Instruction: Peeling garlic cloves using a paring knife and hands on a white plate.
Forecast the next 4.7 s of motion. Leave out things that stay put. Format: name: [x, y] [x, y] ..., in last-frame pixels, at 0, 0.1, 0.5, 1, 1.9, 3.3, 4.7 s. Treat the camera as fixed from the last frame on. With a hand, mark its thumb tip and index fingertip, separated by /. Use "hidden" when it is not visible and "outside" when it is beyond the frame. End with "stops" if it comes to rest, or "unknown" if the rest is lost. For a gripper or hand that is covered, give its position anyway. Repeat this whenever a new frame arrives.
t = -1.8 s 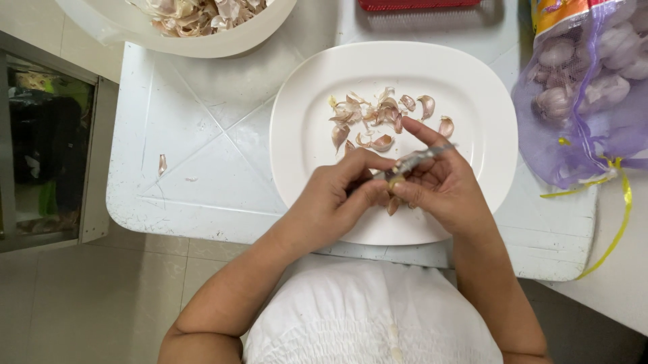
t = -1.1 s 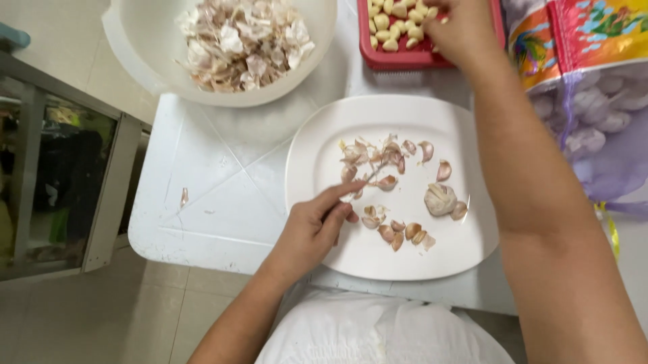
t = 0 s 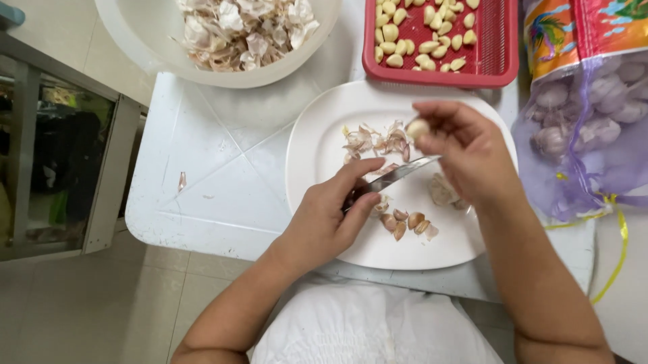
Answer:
paring knife with dark green handle: [373, 186] [391, 186] [402, 192] [399, 199] [358, 177] [346, 179] [348, 175]
plump peeled garlic clove: [417, 128] [416, 155] [419, 173] [411, 181] [434, 124] hidden hidden
left hand: [374, 196]/[383, 167] [387, 197]/[397, 166] [394, 204]/[409, 176] [392, 207]/[409, 185] [359, 185]/[373, 162] [340, 190]/[349, 167] [341, 187]/[351, 166]
right hand: [420, 139]/[421, 108] [420, 166]/[422, 139] [422, 182]/[416, 161] [411, 193]/[406, 170] [431, 130]/[435, 111] outside [424, 7]/[421, 7]

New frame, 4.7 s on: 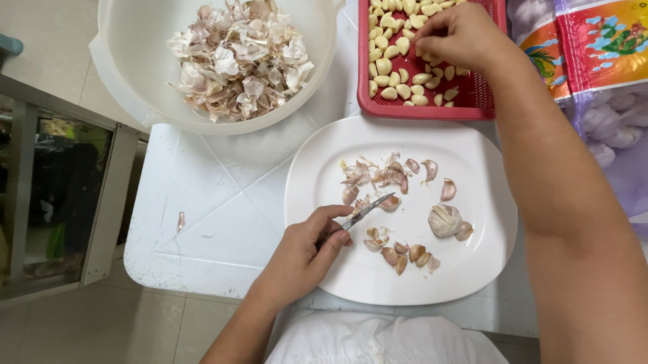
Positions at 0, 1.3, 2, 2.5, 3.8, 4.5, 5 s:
paring knife with dark green handle: [348, 223] [334, 218] [339, 237] [369, 246] [367, 243] [400, 261] [402, 256]
pale peeled garlic clove: hidden hidden [385, 236] [403, 239] [403, 236] [410, 226] [410, 226]
left hand: [342, 236]/[350, 213] [329, 222]/[340, 205] [358, 244]/[350, 216] [387, 253]/[391, 236] [381, 252]/[388, 214] [396, 272]/[404, 232] [398, 267]/[403, 231]
right hand: [417, 46]/[413, 46] [403, 79]/[401, 75] [383, 245]/[381, 233] [401, 241]/[412, 230] [415, 247]/[424, 223] [420, 241]/[437, 214] [416, 239]/[443, 212]

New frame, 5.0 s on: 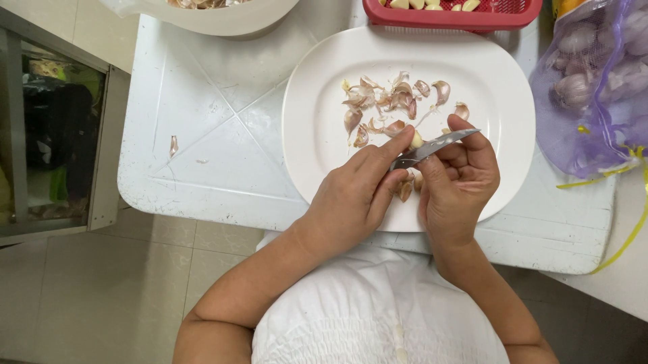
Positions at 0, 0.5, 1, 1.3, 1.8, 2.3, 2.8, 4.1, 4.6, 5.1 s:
paring knife with dark green handle: [404, 161] [404, 158] [405, 153] [406, 159] [407, 154] [407, 154] [396, 149] [346, 136] [332, 131] [330, 135]
pale peeled garlic clove: [415, 140] [413, 143] [407, 146] [409, 144] [411, 148] [408, 157] [407, 154] [454, 18] hidden hidden
left hand: [400, 175]/[407, 131] [399, 171]/[405, 133] [398, 166]/[402, 137] [398, 170]/[401, 134] [399, 166]/[404, 134] [404, 166]/[414, 146] [388, 151]/[406, 146] [345, 130]/[358, 105] [334, 121]/[350, 98] [334, 126]/[347, 101]
right hand: [421, 152]/[452, 122] [417, 154]/[448, 124] [417, 160]/[435, 135] [409, 152]/[438, 123] [418, 156]/[443, 121] [410, 166]/[446, 130] [417, 161]/[436, 130] [458, 19]/[462, 31] unknown

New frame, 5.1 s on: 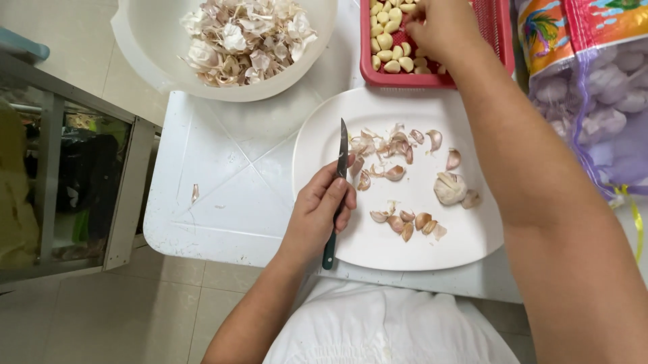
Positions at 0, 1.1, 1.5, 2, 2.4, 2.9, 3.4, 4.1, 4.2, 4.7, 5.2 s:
paring knife with dark green handle: [339, 188] [337, 188] [335, 189] [335, 189] [334, 191] [336, 190] [338, 188] [338, 187] [337, 187] [346, 188] [396, 195]
bunch of papery garlic skins: [383, 144] [377, 149] [368, 165] [394, 135] hidden hidden hidden hidden hidden hidden hidden
slender garlic clove: [429, 227] [429, 227] [429, 227] [429, 227] [429, 227] [429, 227] [429, 227] [429, 227] [429, 227] [430, 231] [426, 191]
left hand: [343, 181]/[353, 158] [339, 182]/[349, 159] [336, 183]/[345, 157] [340, 185]/[346, 155] [335, 186]/[343, 157] [339, 184]/[346, 156] [340, 184]/[348, 156] [344, 186]/[347, 156] [343, 186]/[346, 156] [352, 187]/[360, 159] [433, 202]/[427, 195]
right hand: [413, 29]/[409, 31] [388, 150]/[384, 141] [363, 202]/[354, 162] [379, 142]/[371, 135] unknown

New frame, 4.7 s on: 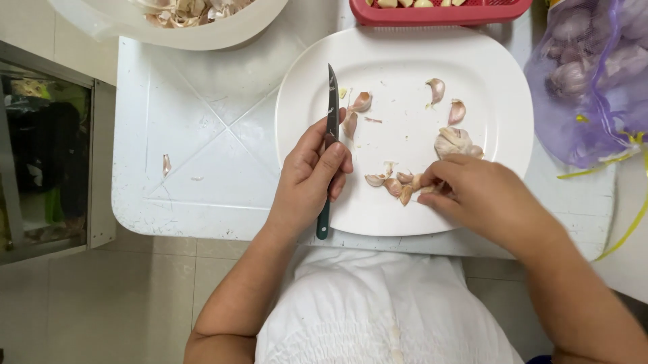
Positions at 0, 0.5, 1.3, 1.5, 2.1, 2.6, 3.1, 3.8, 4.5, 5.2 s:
paring knife with dark green handle: [331, 148] [389, 153] [369, 111] [380, 105] [418, 123] [422, 117] [406, 126] [368, 170] [382, 170] [386, 171]
slender garlic clove: [425, 190] [423, 146] [404, 115] [412, 114] [438, 100] [443, 92] [424, 100] [376, 151] [396, 147] [402, 141]
left hand: [339, 146]/[346, 112] [431, 159]/[424, 150] [398, 113]/[394, 115] [395, 99]/[408, 111] [427, 132]/[438, 90] [435, 125]/[443, 83] [412, 141]/[417, 101] [368, 184]/[372, 153] [385, 173]/[391, 148] [396, 177]/[398, 142]
right hand: [424, 198]/[430, 191] [422, 151]/[429, 133] [397, 129]/[407, 103] [414, 117]/[417, 108] [443, 104]/[444, 96] [452, 89]/[450, 85] [428, 104]/[435, 98] [376, 157]/[380, 147] [400, 155]/[407, 144] [412, 147]/[410, 138]

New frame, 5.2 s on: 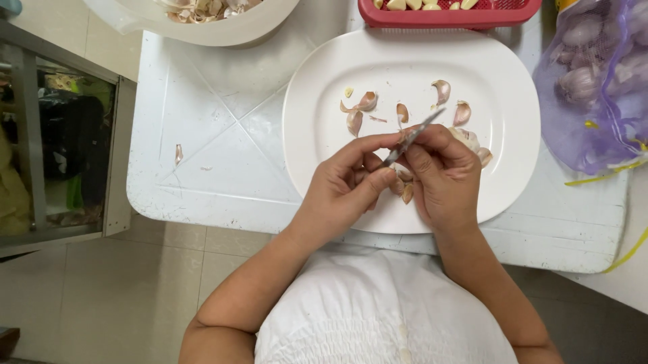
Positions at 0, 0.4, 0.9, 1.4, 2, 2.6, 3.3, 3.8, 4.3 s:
paring knife with dark green handle: [386, 164] [389, 169] [388, 164] [372, 154] [391, 169] [390, 165] [386, 164] stops
slender garlic clove: [405, 139] [407, 143] [408, 139] [417, 144] [415, 144] [413, 144] stops
left hand: [395, 169]/[398, 136] [396, 177]/[400, 143] [391, 170]/[400, 143] [374, 160]/[379, 126] [396, 178]/[406, 144] [390, 174]/[405, 144] [388, 174]/[402, 139] stops
right hand: [414, 144]/[413, 136] [410, 147]/[413, 134] [413, 148]/[417, 139] [426, 150]/[426, 136] [425, 147]/[421, 132] [416, 157]/[420, 136] [413, 153]/[423, 126] [407, 154]/[456, 105] [408, 153]/[449, 106]

